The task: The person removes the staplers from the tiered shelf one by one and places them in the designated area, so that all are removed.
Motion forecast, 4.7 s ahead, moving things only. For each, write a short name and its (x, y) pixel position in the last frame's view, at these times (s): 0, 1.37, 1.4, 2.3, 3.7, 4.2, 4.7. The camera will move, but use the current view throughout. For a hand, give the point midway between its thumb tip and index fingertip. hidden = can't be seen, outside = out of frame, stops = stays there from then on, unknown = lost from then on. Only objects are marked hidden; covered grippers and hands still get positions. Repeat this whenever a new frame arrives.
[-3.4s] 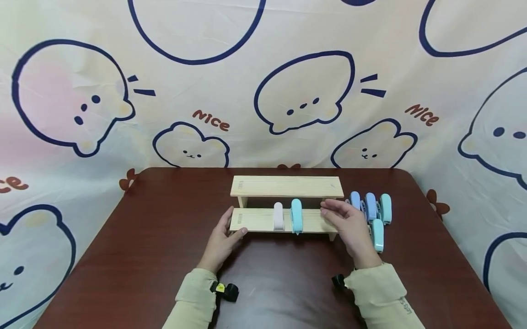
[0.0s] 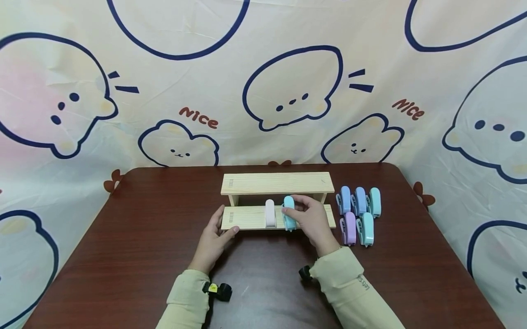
turquoise mini stapler: (289, 213) (305, 213) (306, 213) (326, 216) (356, 211) (367, 211) (378, 211)
right hand: (280, 203) (298, 201) (299, 201) (320, 203) (350, 197) (361, 197) (372, 197)

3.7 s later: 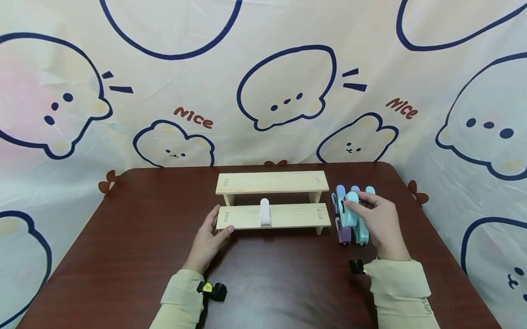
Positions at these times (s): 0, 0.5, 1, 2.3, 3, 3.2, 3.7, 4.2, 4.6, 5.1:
turquoise mini stapler: (350, 209) (362, 209) (373, 209) (384, 221) (381, 225) stops
right hand: (345, 195) (356, 195) (366, 195) (377, 208) (374, 213) (374, 213) (372, 214) (379, 206) (378, 201) (370, 198)

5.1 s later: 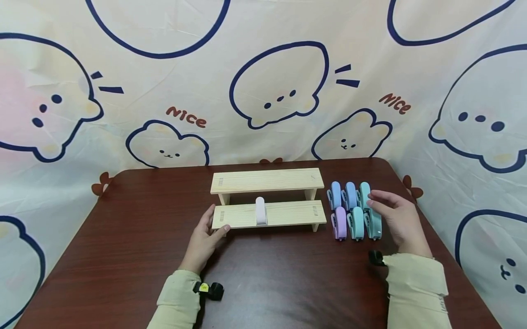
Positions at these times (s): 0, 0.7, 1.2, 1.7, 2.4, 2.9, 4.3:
right hand: (365, 194) (352, 195) (342, 195) (330, 197) (312, 202) (297, 202) (262, 205)

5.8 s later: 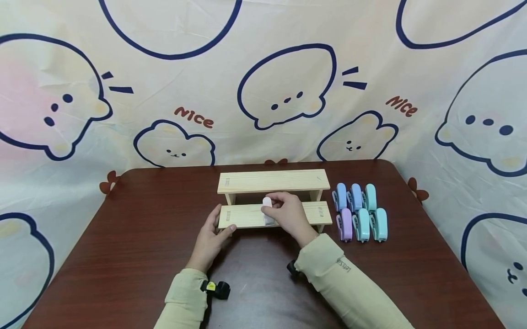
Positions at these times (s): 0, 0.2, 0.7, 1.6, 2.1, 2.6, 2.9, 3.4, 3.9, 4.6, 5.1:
pale pink mini stapler: (268, 211) (271, 210) (278, 212) (294, 211) (300, 209) (316, 206) (323, 204) (330, 204) (341, 202) (360, 199) (375, 199)
right hand: (258, 204) (260, 203) (268, 203) (286, 202) (293, 199) (309, 195) (316, 194) (323, 194) (334, 191) (356, 186) (372, 186)

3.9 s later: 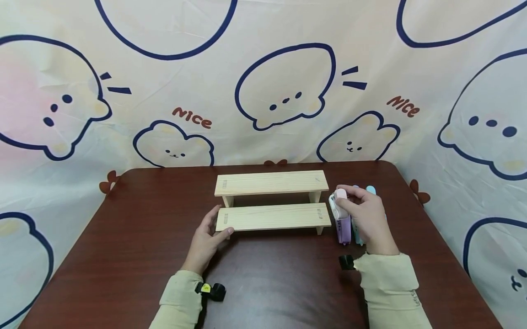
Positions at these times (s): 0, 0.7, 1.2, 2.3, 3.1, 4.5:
pale pink mini stapler: (339, 204) (359, 201) (375, 202) (399, 211) (401, 225) (397, 230)
right hand: (333, 193) (354, 188) (371, 188) (392, 199) (392, 213) (390, 219)

